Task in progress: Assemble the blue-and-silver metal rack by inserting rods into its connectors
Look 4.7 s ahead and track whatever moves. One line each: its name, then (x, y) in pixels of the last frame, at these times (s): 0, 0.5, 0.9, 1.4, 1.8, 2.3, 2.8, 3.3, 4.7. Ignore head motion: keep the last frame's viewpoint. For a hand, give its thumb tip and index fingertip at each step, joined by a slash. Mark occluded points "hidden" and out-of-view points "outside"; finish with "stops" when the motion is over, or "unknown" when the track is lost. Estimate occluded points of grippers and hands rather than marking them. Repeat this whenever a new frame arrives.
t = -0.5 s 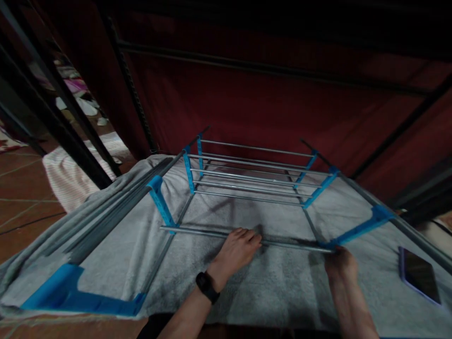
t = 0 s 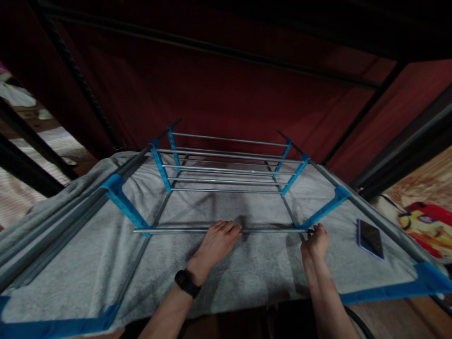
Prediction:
right hand: (312, 223)/(312, 224) (296, 227)/(298, 224) (294, 228)/(295, 223) (300, 229)/(300, 223) (301, 227)/(299, 221) (300, 224)/(298, 219) (299, 223)/(297, 217) (299, 221)/(297, 216) (295, 219)/(295, 215)

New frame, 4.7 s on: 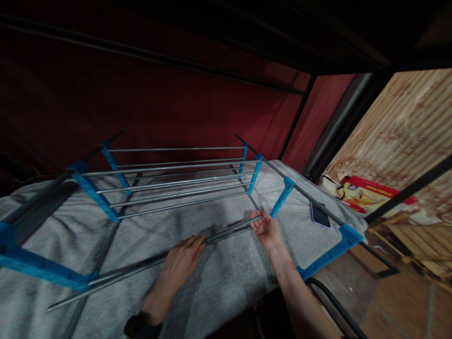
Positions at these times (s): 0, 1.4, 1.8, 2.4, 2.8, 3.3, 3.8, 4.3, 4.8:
left hand: (202, 245)/(206, 241) (203, 246)/(205, 243) (204, 245)/(207, 243) (205, 245)/(207, 239) (203, 244)/(208, 237) (205, 247)/(209, 241) (164, 234)/(171, 229) (60, 283)/(72, 280) (17, 291)/(60, 274)
right hand: (261, 215)/(260, 212) (260, 214)/(261, 212) (260, 213)/(262, 212) (261, 214)/(262, 212) (251, 220)/(251, 217) (228, 233)/(229, 230) stops

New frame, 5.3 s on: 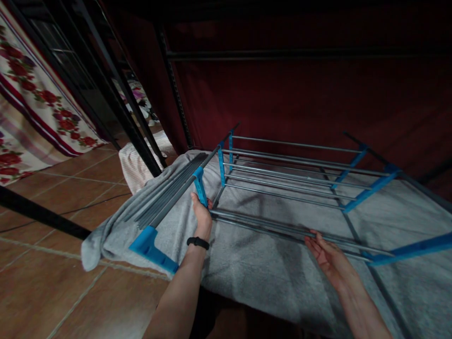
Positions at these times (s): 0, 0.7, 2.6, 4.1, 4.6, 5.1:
left hand: (191, 193)/(205, 203) (189, 194)/(205, 202) (193, 193)/(203, 201) (194, 193)/(204, 193) (192, 191)/(197, 192) (190, 189)/(206, 189)
right hand: (316, 234)/(316, 235) (280, 240)/(273, 239) (254, 223)/(241, 213) (285, 207)/(277, 203) (252, 243)/(246, 242) (285, 220)/(281, 224)

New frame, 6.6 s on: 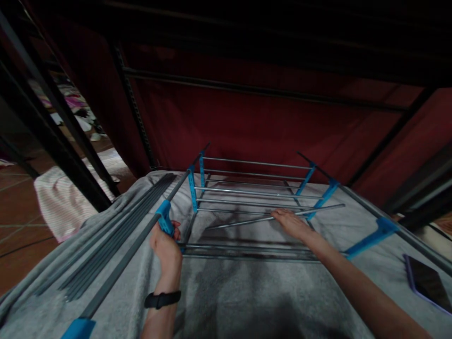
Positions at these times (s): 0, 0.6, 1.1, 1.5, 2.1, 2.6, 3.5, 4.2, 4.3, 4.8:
silver metal rod: (279, 217) (276, 206) (335, 237) (361, 266) (370, 265) (371, 280) (266, 213) (267, 198) (268, 198) (271, 192)
left hand: (155, 220)/(175, 226) (151, 221)/(168, 225) (153, 219)/(168, 225) (158, 220)/(168, 224) (150, 226)/(161, 228) unknown
right hand: (282, 222)/(270, 220) (277, 210)/(275, 212) (332, 238)/(321, 231) (360, 269)/(346, 248) (362, 266)/(350, 250) (363, 280)/(354, 267) (257, 212)/(256, 212) (258, 200)/(256, 197) (258, 200)/(257, 197) (258, 195)/(257, 192)

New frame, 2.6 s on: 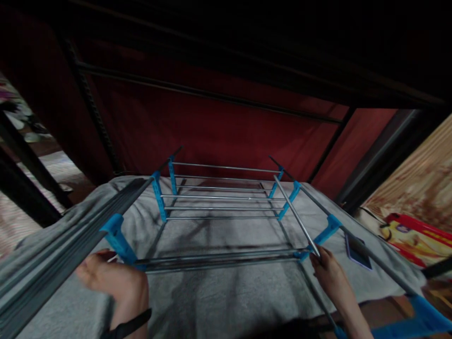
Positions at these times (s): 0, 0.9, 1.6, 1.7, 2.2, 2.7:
silver metal rod: (317, 253) (236, 209) (237, 196) (237, 195) (240, 190) (236, 185)
right hand: (311, 254)/(307, 246) (228, 209)/(228, 210) (229, 199)/(229, 197) (229, 198)/(229, 196) (229, 194)/(229, 191) (228, 189)/(228, 186)

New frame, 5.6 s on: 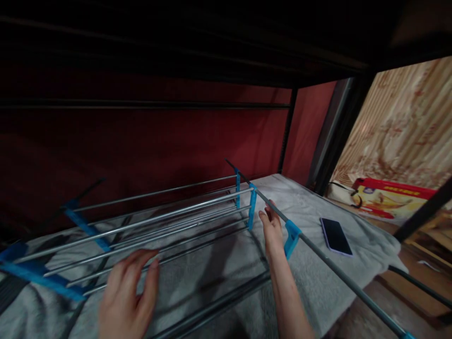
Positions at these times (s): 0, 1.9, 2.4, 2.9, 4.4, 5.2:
blue-and-silver metal rack: (187, 254) (200, 252) (199, 253) (200, 252) (199, 253) (181, 270)
left hand: (158, 270)/(159, 256) (254, 198)/(250, 199) (253, 197)/(248, 200) (254, 195)/(248, 200) (249, 197)/(247, 197) (214, 211)/(210, 212)
right hand: (263, 213)/(269, 203) (270, 206)/(266, 198) (270, 206)/(266, 198) (270, 205)/(267, 197) (269, 206)/(265, 199) (268, 209)/(269, 201)

